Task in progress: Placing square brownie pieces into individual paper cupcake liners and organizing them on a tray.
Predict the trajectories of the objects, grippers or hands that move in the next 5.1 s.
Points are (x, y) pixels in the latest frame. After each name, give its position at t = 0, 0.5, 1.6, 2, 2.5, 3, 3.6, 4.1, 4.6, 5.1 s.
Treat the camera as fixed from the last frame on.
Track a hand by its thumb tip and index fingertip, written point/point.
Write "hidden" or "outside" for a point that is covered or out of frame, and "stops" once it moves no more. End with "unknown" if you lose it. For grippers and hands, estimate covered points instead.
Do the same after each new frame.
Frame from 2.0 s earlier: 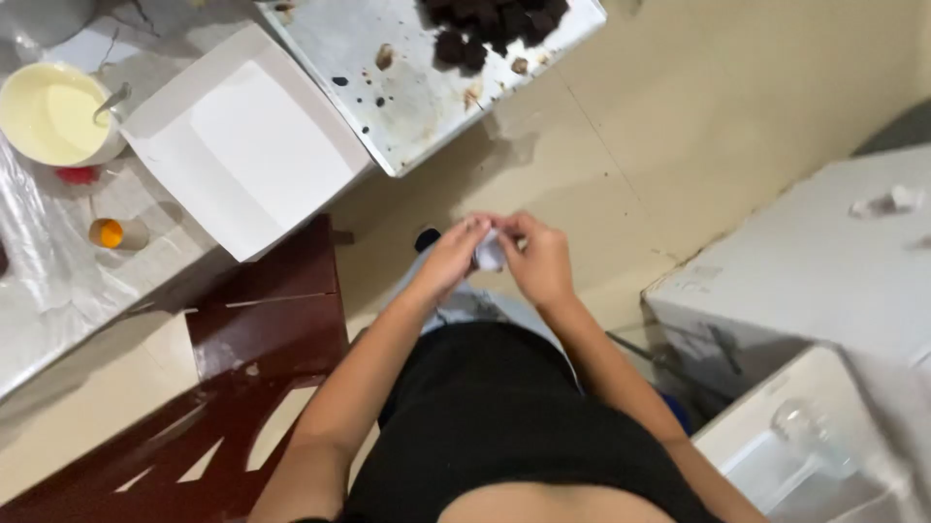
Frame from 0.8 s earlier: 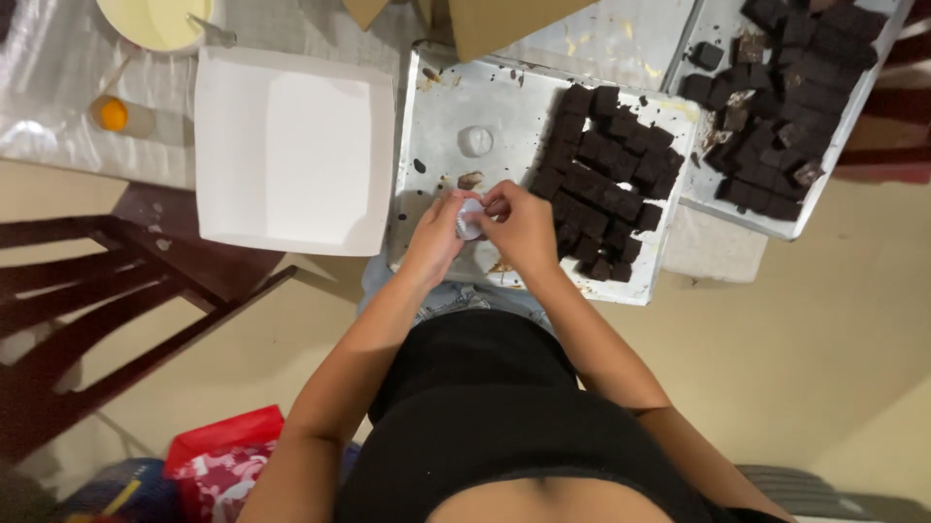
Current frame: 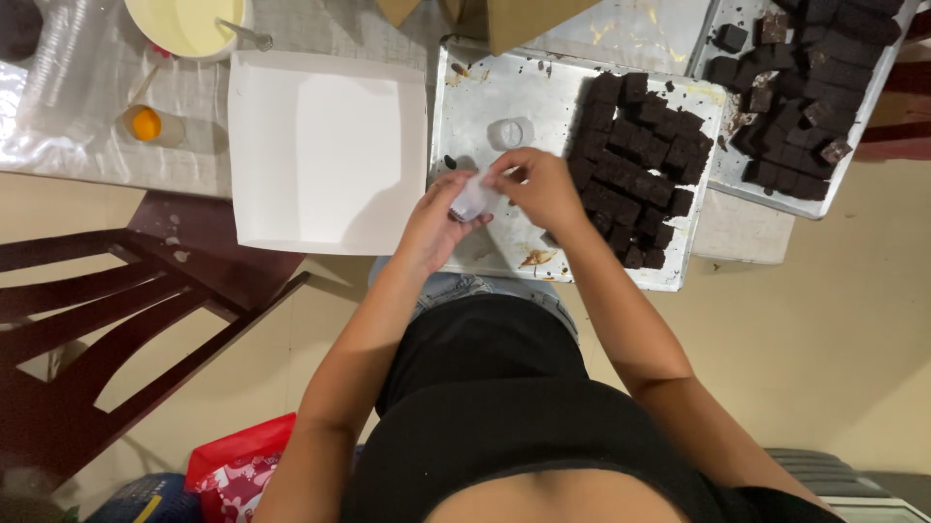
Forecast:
stack of white paper liners: (464, 203) (462, 204) (451, 211) (471, 207) (460, 203) (460, 198) (484, 158) (482, 164) (478, 172) (478, 196)
white paper liner: (477, 190) (548, 97) stops
white paper liner: hidden hidden (514, 74) (480, 68) stops
white paper liner: hidden hidden hidden hidden (485, 195) (524, 169) (544, 164) (544, 147) stops
white paper liner: hidden hidden hidden hidden hidden hidden hidden (573, 146) (496, 201) (488, 196)
left hand: (455, 180)/(470, 176) (444, 183)/(469, 179) (432, 189)/(453, 184) (460, 184)/(481, 180) (447, 188)/(460, 180) (443, 175)/(464, 172) (496, 154)/(490, 139) (481, 141)/(487, 137) (465, 157)/(482, 153) (465, 173)/(484, 168)
right hand: (490, 182)/(492, 177) (530, 146)/(552, 121) (502, 85)/(521, 65) (470, 202)/(488, 184) (491, 187)/(490, 176) (539, 164)/(536, 151) (567, 158)/(558, 142) (584, 144)/(580, 123) (508, 198)/(496, 187) (494, 193)/(486, 184)

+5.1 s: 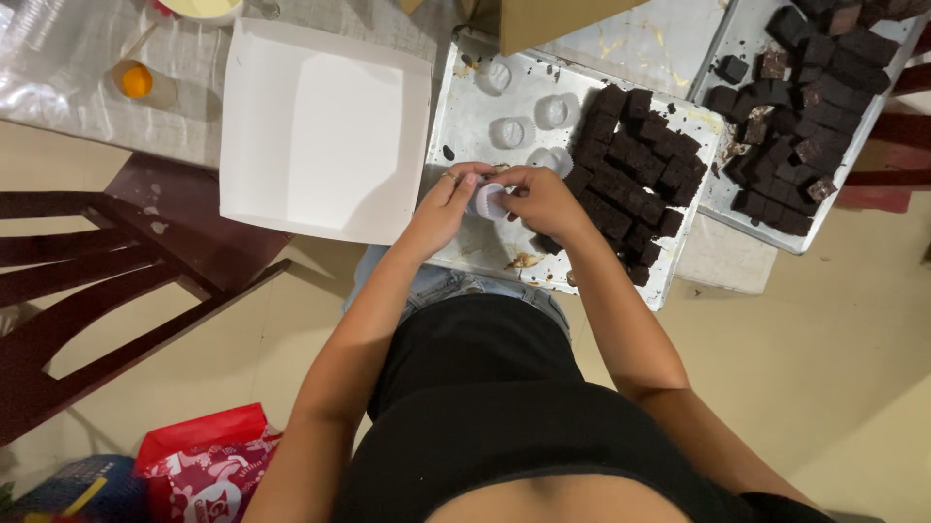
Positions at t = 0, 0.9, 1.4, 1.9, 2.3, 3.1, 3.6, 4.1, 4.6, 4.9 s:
stack of white paper liners: (482, 199) (459, 190) (501, 202) (471, 193) (471, 195) (471, 199) (469, 215) (470, 210) (475, 216) (461, 212)
white paper liner: (493, 200) (469, 95) stops
white paper liner: hidden (499, 167) (512, 194) (510, 131) (538, 74) (531, 82) stops
white paper liner: hidden hidden hidden hidden hidden (484, 190) (468, 143) stops
left hand: (472, 175)/(490, 173) (455, 166)/(466, 160) (498, 184)/(509, 179) (461, 178)/(474, 171) (459, 179)/(473, 174) (462, 177)/(475, 175) (461, 198)/(473, 197) (457, 193)/(473, 192) (463, 197)/(477, 197) (452, 195)/(464, 192)
right hand: (497, 198)/(490, 189) (507, 161)/(505, 140) (517, 186)/(517, 172) (523, 120)/(524, 113) (551, 73)/(562, 54) (487, 188)/(494, 169) (490, 125)/(508, 102) (470, 224)/(483, 182) (482, 211)/(489, 195) (509, 186)/(520, 169)

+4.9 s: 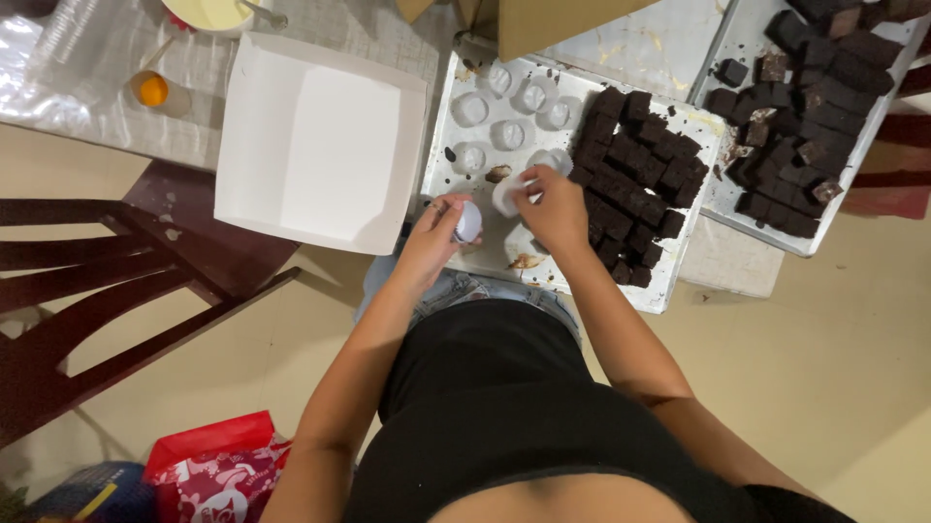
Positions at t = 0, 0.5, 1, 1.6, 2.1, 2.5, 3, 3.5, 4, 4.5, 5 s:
stack of white paper liners: (465, 222) (469, 218) (472, 219) (457, 206) (465, 217) (444, 208) (443, 213) (448, 213) (448, 212) (446, 211) (459, 215)
white paper liner: (509, 195) (505, 169) stops
white paper liner: hidden hidden (489, 205) (477, 194) (463, 181) stops
left hand: (457, 205)/(469, 203) (461, 201)/(475, 197) (463, 204)/(471, 198) (441, 192)/(453, 182) (452, 197)/(464, 193) (426, 194)/(437, 187) (425, 197)/(438, 192) (429, 198)/(438, 195) (431, 197)/(444, 192) (427, 196)/(444, 190) (443, 200)/(454, 195)
right hand: (512, 196)/(523, 179) (473, 217)/(481, 193) (493, 208)/(494, 193) (470, 187)/(473, 171) (471, 204)/(475, 193) (509, 205)/(513, 189) (548, 122)/(554, 115) (545, 91)/(551, 71) (553, 87)/(553, 71) (539, 102)/(558, 83) (465, 211)/(467, 189)

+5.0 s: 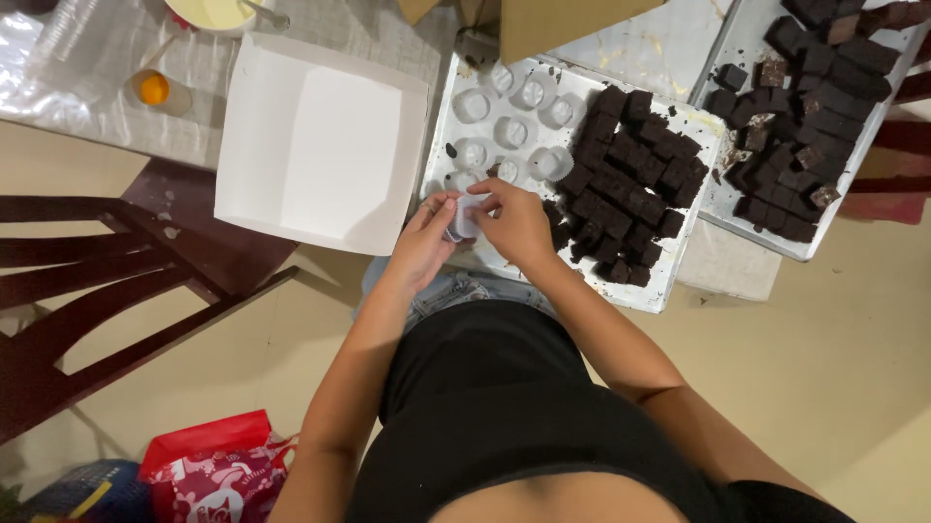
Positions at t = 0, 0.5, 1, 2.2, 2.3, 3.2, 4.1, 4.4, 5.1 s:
stack of white paper liners: (463, 218) (441, 218) (447, 216) (462, 221) (460, 222) (469, 218) (480, 224) (396, 197) (433, 211)
white paper liner: (548, 163) (548, 163) (548, 163) hidden hidden (567, 148) (559, 145) stops
white paper liner: (473, 208) (503, 267) (491, 232) (542, 182) (543, 181) (532, 181) stops
white paper liner: hidden hidden hidden hidden hidden hidden (495, 217) (493, 223) (458, 194)
left hand: (447, 203)/(458, 198) (425, 201)/(439, 197) (428, 200)/(443, 195) (441, 208)/(455, 203) (442, 206)/(456, 204) (449, 202)/(464, 198) (466, 210)/(476, 204) (375, 186)/(380, 174) (414, 198)/(423, 190)
right hand: (468, 215)/(471, 192) (512, 266)/(508, 238) (500, 232)/(493, 210) (534, 177)/(549, 155) (540, 175)/(555, 155) (570, 165)/(574, 151) (494, 217)/(493, 201) (497, 214)/(491, 205) (474, 178)/(472, 162)

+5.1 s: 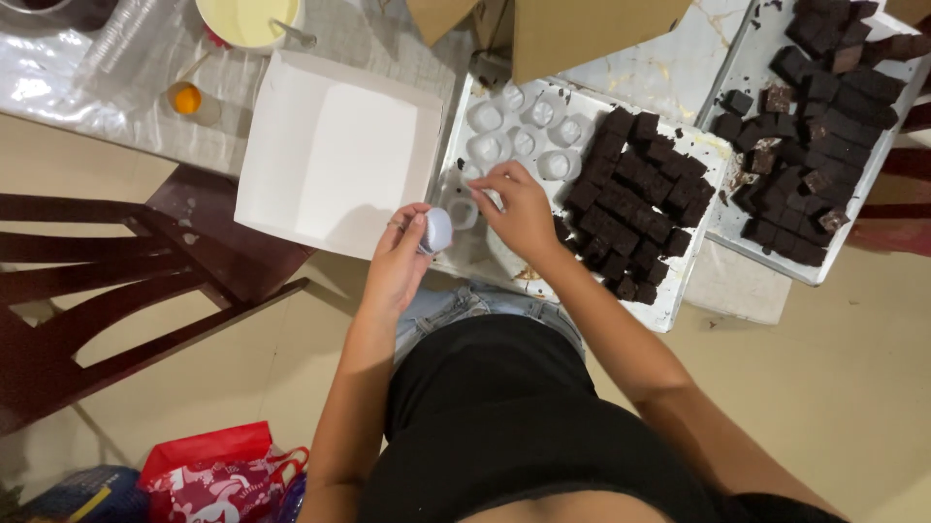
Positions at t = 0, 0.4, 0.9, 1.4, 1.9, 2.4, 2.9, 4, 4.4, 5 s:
stack of white paper liners: (433, 230) (463, 244) (468, 246) (437, 230) (439, 236) (472, 261) (460, 261) (460, 259) (459, 253) (456, 245)
white paper liner: hidden hidden hidden hidden hidden hidden (498, 252) (516, 241) (504, 247) (481, 230)
left hand: (416, 217)/(425, 209) (452, 229)/(462, 222) (455, 233)/(467, 227) (415, 216)/(430, 213) (416, 222)/(434, 217) (462, 244)/(476, 241) (449, 245)/(460, 240) (456, 242)/(469, 238) (459, 237)/(468, 229) (440, 230)/(456, 224)
right hand: (474, 198)/(472, 183) (471, 233)/(474, 218) (486, 230)/(487, 221) (499, 232)/(502, 217) (488, 230)/(501, 204) (477, 255)/(485, 242) (502, 247)/(506, 239) (527, 234)/(529, 230) (516, 239)/(515, 229) (498, 226)/(496, 211)

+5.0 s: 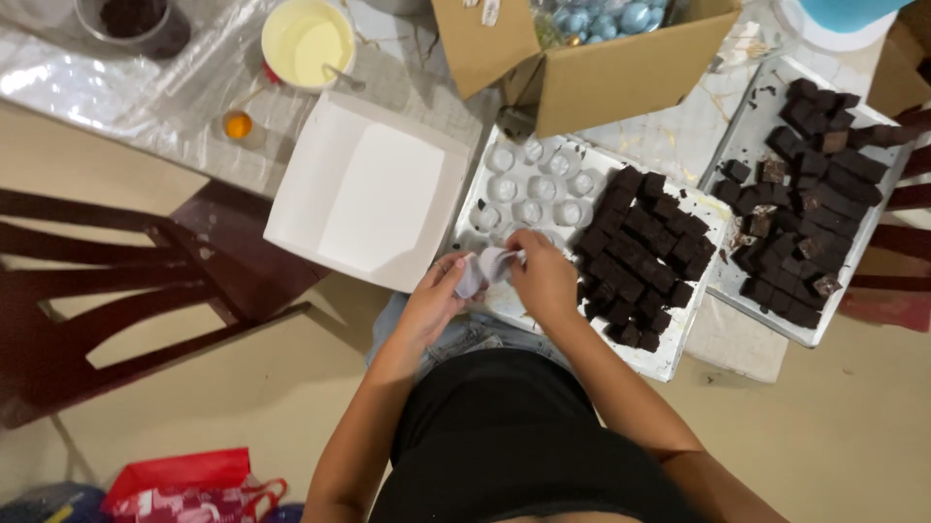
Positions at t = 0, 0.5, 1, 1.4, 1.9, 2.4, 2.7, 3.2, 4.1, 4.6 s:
stack of white paper liners: (470, 276) (462, 290) (486, 293) (467, 281) (447, 276) (464, 276) (476, 266) (460, 268) (465, 263) (504, 274)
white paper liner: (496, 263) (525, 258) (525, 258) (525, 258) (525, 258) (525, 258) (525, 258) (525, 258) (525, 258) hidden
white paper liner: hidden hidden hidden hidden hidden hidden (485, 258) (521, 290) (525, 282) hidden
left hand: (457, 261)/(471, 256) (451, 275)/(466, 274) (480, 278)/(495, 273) (459, 269)/(471, 260) (435, 265)/(448, 255) (454, 264)/(465, 255) (471, 257)/(475, 243) (455, 249)/(462, 242) (461, 247)/(472, 242) (509, 272)/(512, 254)
right hand: (512, 260)/(512, 247) (524, 294)/(524, 282) (509, 286)/(509, 273) (519, 304)/(519, 293) (468, 277)/(472, 243) (469, 271)/(471, 252) (487, 256)/(491, 250) (530, 281)/(535, 271) (533, 277)/(538, 269) (516, 266)/(524, 253)

